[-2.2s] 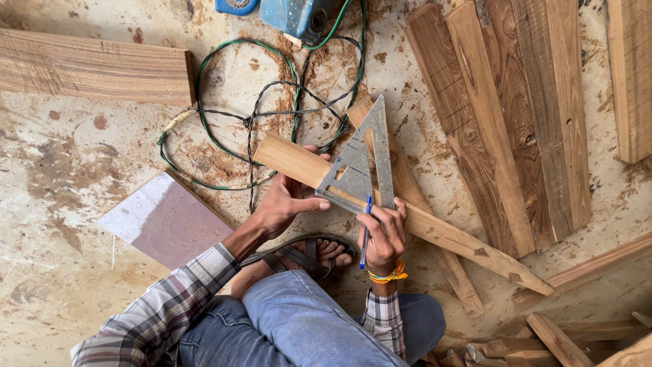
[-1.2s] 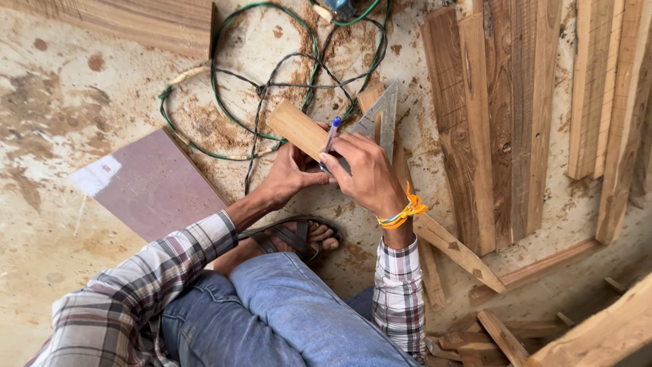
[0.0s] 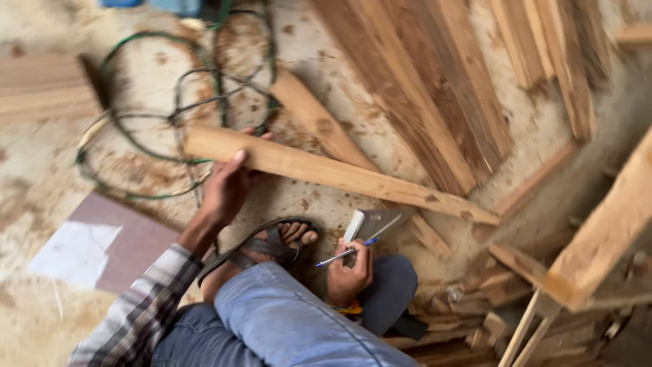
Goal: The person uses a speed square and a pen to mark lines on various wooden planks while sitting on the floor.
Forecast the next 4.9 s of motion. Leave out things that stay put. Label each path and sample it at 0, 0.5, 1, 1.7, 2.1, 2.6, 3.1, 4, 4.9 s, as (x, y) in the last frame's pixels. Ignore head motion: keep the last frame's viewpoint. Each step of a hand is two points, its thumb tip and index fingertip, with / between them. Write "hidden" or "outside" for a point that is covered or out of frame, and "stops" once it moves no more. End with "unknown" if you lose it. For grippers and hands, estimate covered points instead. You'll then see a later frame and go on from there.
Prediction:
blue-capped ballpoint pen: (344, 254) (343, 229) (369, 237) (369, 239) (369, 238) (368, 235) (367, 235) (351, 200) (405, 222)
tapered light plank with dark knots and a crack: (341, 175) (353, 171) (357, 178) (360, 179) (364, 182) (364, 176) (360, 171) stops
left hand: (238, 152)/(250, 132) (245, 161)/(245, 130) (243, 172)/(246, 144) (239, 156)/(259, 127) (241, 177)/(258, 112) (249, 159)/(264, 115) (259, 140)/(248, 114) (257, 131)/(250, 113) (251, 131)/(246, 110)
right hand: (341, 241)/(350, 244) (339, 219)/(348, 223) (378, 231)/(370, 209) (379, 223)/(364, 210) (382, 224)/(364, 209) (381, 222)/(364, 208) (375, 220)/(376, 205) (336, 182)/(340, 176) (394, 197)/(399, 194)

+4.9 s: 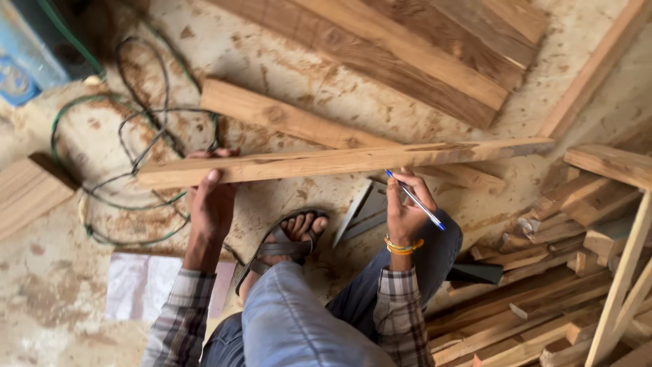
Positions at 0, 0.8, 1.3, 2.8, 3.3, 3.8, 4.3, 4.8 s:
blue-capped ballpoint pen: (415, 200) (453, 190) (489, 207) (505, 218) (495, 210) (498, 204) (501, 200) (508, 200)
tapered light plank with dark knots and a crack: (346, 161) (365, 154) (365, 156) (359, 161) (379, 161) (376, 157) (381, 159) (388, 111)
left hand: (215, 174)/(206, 155) (216, 160)/(213, 148) (216, 159)/(213, 152) (219, 170)/(213, 142) (228, 169)/(222, 139) (219, 155)/(222, 134) (240, 154)/(237, 125) (286, 68)/(284, 66)
right hand: (393, 177)/(397, 172) (438, 167)/(442, 163) (480, 182)/(486, 175) (516, 192)/(518, 186) (486, 191)/(504, 190) (485, 187)/(508, 183) (494, 176)/(508, 185) (505, 175)/(518, 187)

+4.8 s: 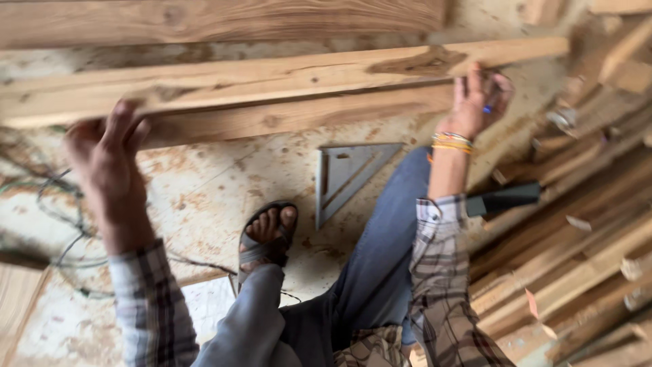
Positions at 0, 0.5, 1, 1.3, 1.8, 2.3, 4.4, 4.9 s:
blue-capped ballpoint pen: (490, 100) (426, 68) (405, 67) (381, 79) (380, 90) (380, 86) outside (305, 64)
tapered light plank with dark knots and a crack: (275, 79) (274, 71) (246, 83) (266, 84) (261, 90) (248, 79) hidden hidden
tapered brown plank with round knots: (280, 117) (280, 117) (280, 117) (280, 117) (266, 121) (254, 116) hidden hidden
left hand: (117, 102)/(117, 99) (121, 141)/(80, 135) (88, 142)/(54, 129) (153, 171)/(18, 93) (186, 140)/(134, 68) (184, 135)/(130, 57) unknown
right hand: (474, 71)/(497, 77) (402, 65)/(412, 56) (364, 83)/(390, 61) (351, 120)/(366, 65) (361, 122)/(369, 79) (359, 112)/(370, 78) outside (285, 61)/(301, 58)

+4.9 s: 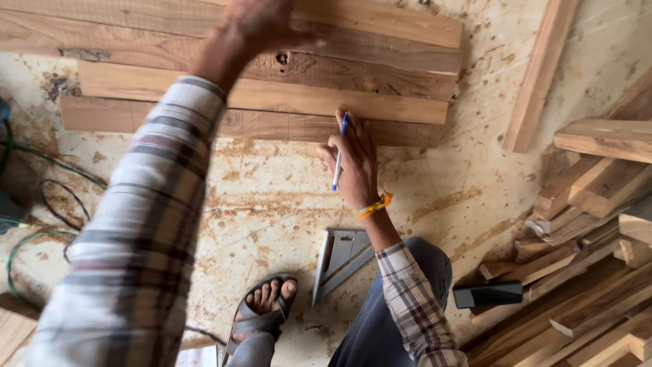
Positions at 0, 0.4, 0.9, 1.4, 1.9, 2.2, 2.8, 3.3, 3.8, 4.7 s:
blue-capped ballpoint pen: (340, 151) (331, 172) (336, 197) (425, 206) (423, 195) (421, 190) (418, 191) (419, 189) (424, 194) (413, 195)
right hand: (325, 146)/(338, 147) (319, 162)/(329, 165) (320, 182)/(332, 180) (406, 196)/(420, 188) (395, 190)/(411, 180) (397, 187)/(411, 179) (393, 190)/(408, 181) (393, 185)/(409, 177) (398, 188)/(413, 183) (397, 187)/(409, 185)

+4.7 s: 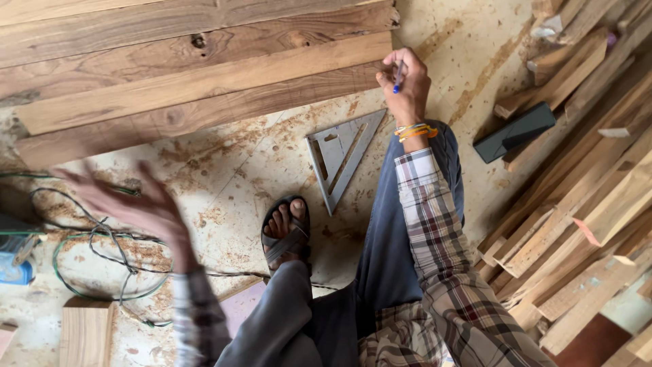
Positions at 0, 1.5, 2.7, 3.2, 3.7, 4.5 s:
metal speed square: (341, 153) (341, 153) (322, 149) (326, 150) (325, 147) (325, 157)
blue-capped ballpoint pen: (398, 75) (400, 70) (384, 68) (378, 72) stops
left hand: (136, 159)/(82, 161) (269, 143)/(266, 133) (289, 166)/(277, 155) (289, 167)/(284, 162) (284, 161)/(282, 151) (303, 206)/(323, 184)
right hand: (379, 74)/(388, 64) (374, 77)/(391, 60) (358, 70)/(370, 57) (350, 72)/(362, 59) stops

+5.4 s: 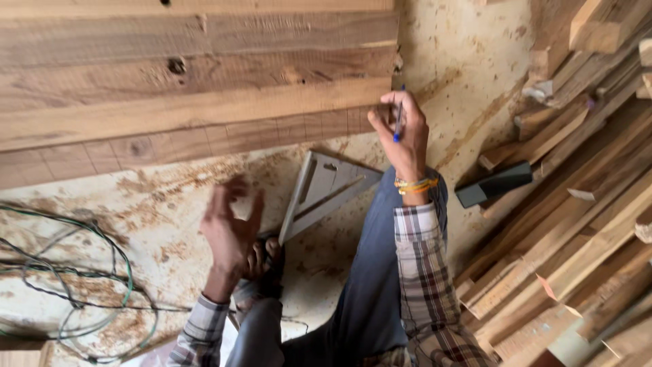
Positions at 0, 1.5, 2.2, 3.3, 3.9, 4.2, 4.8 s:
metal speed square: (324, 189) (260, 114) (277, 100) (282, 100) (283, 103) (287, 102) (292, 99)
blue-capped ballpoint pen: (399, 114) (417, 108) (405, 101) (434, 113) (445, 112) (460, 116) (453, 103)
left hand: (259, 193)/(244, 183) (261, 165)/(276, 157) (272, 141)/(259, 89) (268, 139)/(257, 144) (269, 141)/(269, 115) (282, 143)/(276, 67) (288, 139)/(282, 74)
right hand: (370, 114)/(385, 102) (394, 93)/(409, 87) (377, 96)/(393, 86) (438, 83)/(419, 70) (460, 96)/(428, 77) (471, 105)/(470, 89) (454, 78)/(440, 73)

